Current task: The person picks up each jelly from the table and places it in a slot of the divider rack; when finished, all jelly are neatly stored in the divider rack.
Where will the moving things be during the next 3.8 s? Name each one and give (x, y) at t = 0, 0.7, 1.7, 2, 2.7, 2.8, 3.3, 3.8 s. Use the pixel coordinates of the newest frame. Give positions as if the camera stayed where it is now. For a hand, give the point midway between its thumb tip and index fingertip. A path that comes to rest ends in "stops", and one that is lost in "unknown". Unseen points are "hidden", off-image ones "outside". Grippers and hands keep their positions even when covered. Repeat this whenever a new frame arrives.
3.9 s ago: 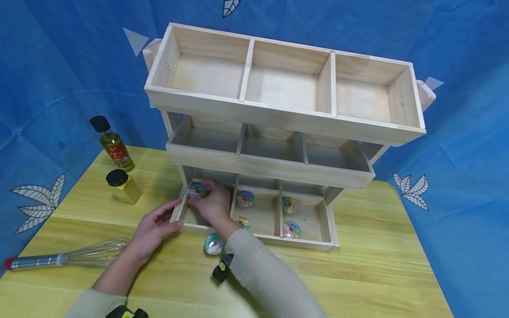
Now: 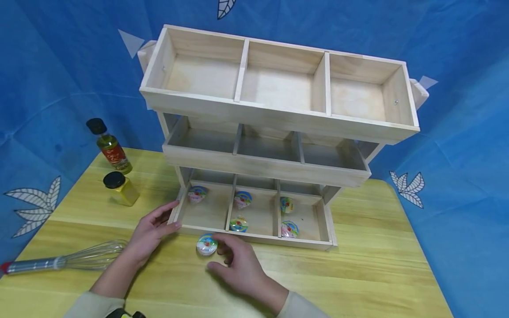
jelly cup with colorful lid: (207, 246) (204, 249) (197, 222) (194, 208) (191, 210) (191, 212) (190, 215) (189, 216)
right hand: (212, 250) (204, 248) (199, 224) (196, 209) (193, 209) (192, 211) (193, 216) (193, 216)

